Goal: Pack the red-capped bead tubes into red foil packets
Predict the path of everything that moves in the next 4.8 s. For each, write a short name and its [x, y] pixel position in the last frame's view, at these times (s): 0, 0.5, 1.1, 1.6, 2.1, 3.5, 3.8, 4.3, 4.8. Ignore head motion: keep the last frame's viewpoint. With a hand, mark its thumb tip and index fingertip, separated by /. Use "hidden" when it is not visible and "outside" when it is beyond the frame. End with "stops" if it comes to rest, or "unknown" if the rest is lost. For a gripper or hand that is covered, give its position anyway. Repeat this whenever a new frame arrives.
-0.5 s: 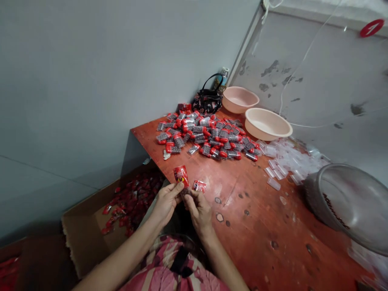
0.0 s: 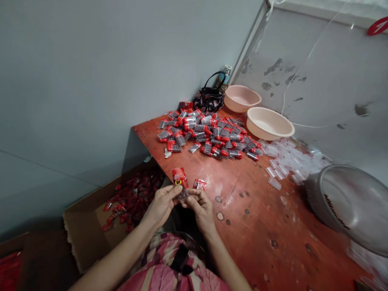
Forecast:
red foil packet: [180, 179] [145, 176] hidden hidden hidden hidden hidden hidden hidden
red-capped bead tube: [182, 192] [148, 178] hidden hidden hidden hidden hidden hidden hidden
red foil packet: [200, 185] [200, 185] [202, 189] [184, 180] [161, 182] [174, 173] [176, 173] [180, 175] [176, 179]
left hand: [182, 188]/[184, 191] [154, 186]/[157, 184] [198, 190]/[203, 185] [185, 184]/[186, 192] [167, 179]/[167, 183] [180, 177]/[180, 175] [183, 180]/[184, 182] [187, 184]/[188, 189] [183, 188]/[185, 191]
right hand: [189, 196]/[189, 192] [204, 190]/[204, 191] [212, 191]/[213, 188] [189, 176]/[191, 172] [189, 147]/[193, 148] [184, 193]/[187, 191] [185, 193]/[187, 192] [187, 189]/[189, 189] [185, 189]/[187, 189]

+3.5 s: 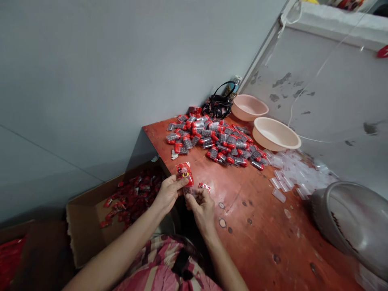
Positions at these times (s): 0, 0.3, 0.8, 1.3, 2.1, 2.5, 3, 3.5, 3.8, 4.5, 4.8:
red foil packet: [204, 188] [204, 188] [204, 188] [204, 188] [204, 188] [210, 188] [179, 186] [164, 180] [170, 177] [182, 176] [185, 175]
red-capped bead tube: hidden hidden hidden hidden hidden hidden hidden [186, 163] [182, 191] [189, 193] [188, 193]
left hand: [188, 179]/[188, 177] [191, 181]/[191, 184] [194, 186]/[195, 192] [189, 190]/[191, 193] [204, 195]/[206, 188] [204, 193]/[209, 187] [182, 184]/[182, 189] [165, 177]/[165, 177] [170, 174]/[171, 173] [187, 182]/[187, 182] [189, 183]/[188, 185]
right hand: [190, 195]/[192, 194] [191, 195]/[193, 195] [193, 191]/[195, 192] [191, 192]/[193, 192] [220, 199]/[218, 205] [213, 190]/[216, 185] [188, 162]/[186, 158] [187, 166]/[184, 168] [183, 198]/[181, 195] [188, 197]/[186, 193] [191, 195]/[187, 196]

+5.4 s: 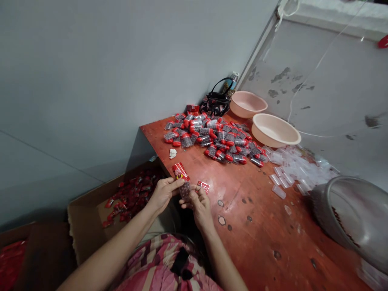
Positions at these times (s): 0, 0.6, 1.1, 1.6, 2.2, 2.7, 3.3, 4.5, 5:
red foil packet: [181, 173] [163, 175] hidden hidden hidden hidden hidden hidden hidden
red-capped bead tube: [185, 188] [169, 178] hidden hidden hidden hidden hidden hidden hidden
red foil packet: [203, 187] [203, 187] [203, 187] [203, 191] [204, 184] [189, 184] [177, 177] [183, 175] [186, 176]
red-capped bead tube: hidden hidden hidden hidden hidden [210, 153] [197, 183] [194, 192] [193, 191]
left hand: [184, 181]/[185, 185] [168, 184]/[172, 184] [203, 193]/[205, 185] [201, 192]/[204, 186] [199, 188]/[204, 183] [191, 183]/[188, 187] [178, 175]/[177, 175] [182, 175]/[182, 173] [187, 175]/[188, 176]
right hand: [192, 192]/[190, 190] [188, 186]/[189, 188] [218, 193]/[215, 197] [211, 187]/[213, 181] [207, 185]/[210, 179] [205, 155]/[210, 154] [202, 188]/[199, 189] [198, 199]/[196, 197] [197, 198]/[195, 195]

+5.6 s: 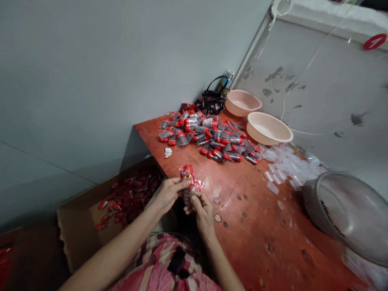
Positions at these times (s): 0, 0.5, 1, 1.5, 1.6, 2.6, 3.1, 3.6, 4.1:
red foil packet: [187, 175] [189, 174] [191, 175] [187, 175] [187, 175] [138, 169] hidden hidden hidden
red-capped bead tube: [189, 193] [190, 193] [191, 194] [189, 192] [188, 192] [140, 176] hidden hidden hidden
red foil packet: [198, 186] [198, 186] [198, 186] [198, 186] [198, 186] [198, 186] [198, 188] [195, 185] [184, 184]
left hand: [190, 183]/[191, 185] [191, 183]/[192, 187] [192, 186]/[195, 193] [189, 184]/[191, 188] [190, 186]/[191, 189] [149, 181]/[150, 179] [194, 189]/[198, 184] [192, 187]/[195, 187] [185, 183]/[185, 188]
right hand: [194, 196]/[190, 195] [195, 196]/[192, 194] [196, 196]/[194, 195] [194, 194]/[194, 192] [194, 194]/[193, 192] [202, 189]/[200, 191] [211, 193]/[208, 196] [196, 183]/[199, 176] [220, 157]/[219, 154]

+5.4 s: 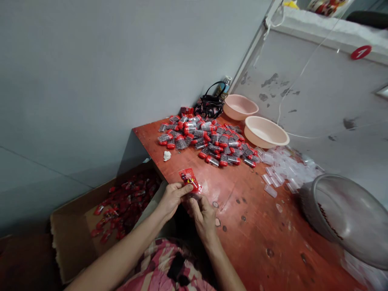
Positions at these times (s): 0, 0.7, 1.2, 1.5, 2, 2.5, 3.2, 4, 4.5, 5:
red-capped bead tube: [194, 196] [191, 198] [191, 199] [190, 201] [185, 206] [191, 202] [188, 207] [188, 204] [191, 200] [190, 201]
left hand: [193, 187]/[192, 190] [192, 188]/[192, 193] [191, 192]/[192, 195] [192, 195]/[193, 200] [195, 198]/[201, 198] [191, 194]/[190, 197] [190, 197]/[189, 204] [190, 194]/[189, 200] [187, 192]/[189, 200] [187, 196]/[188, 203]
right hand: [193, 200]/[191, 198] [191, 199]/[189, 202] [189, 201]/[188, 206] [188, 203]/[186, 208] [187, 205]/[183, 210] [189, 204]/[187, 202] [190, 203]/[186, 210] [187, 207]/[185, 200] [194, 201]/[197, 201] [192, 203]/[195, 202]

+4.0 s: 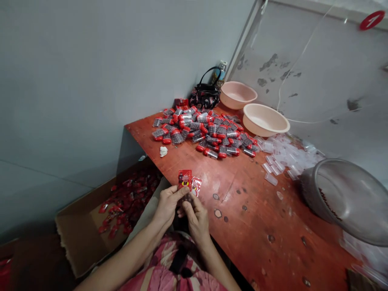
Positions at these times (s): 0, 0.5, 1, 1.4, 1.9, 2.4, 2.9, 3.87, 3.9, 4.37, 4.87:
red foil packet: [185, 180] [188, 180] [186, 182] [185, 184] [186, 184] [186, 188] [180, 186] hidden hidden hidden hidden
red foil packet: [196, 185] [196, 185] [196, 185] [196, 185] [196, 185] [196, 185] [196, 185] [196, 185] [196, 185] [199, 184] [184, 188]
left hand: [188, 189]/[188, 195] [184, 187]/[187, 196] [185, 191]/[187, 198] [187, 193]/[188, 201] [188, 195]/[190, 203] [188, 197]/[189, 209] [184, 192]/[185, 198] [193, 187]/[198, 183] [193, 187]/[198, 183] [193, 188]/[193, 174] [185, 189]/[184, 193]
right hand: [186, 202]/[184, 195] [192, 196]/[196, 196] [191, 198]/[194, 196] [190, 199]/[193, 199] [190, 199]/[195, 200] [190, 201]/[195, 202] [188, 198]/[191, 193] [208, 192]/[208, 194] [208, 192]/[207, 193] [202, 179]/[205, 172] [207, 159]/[207, 154]

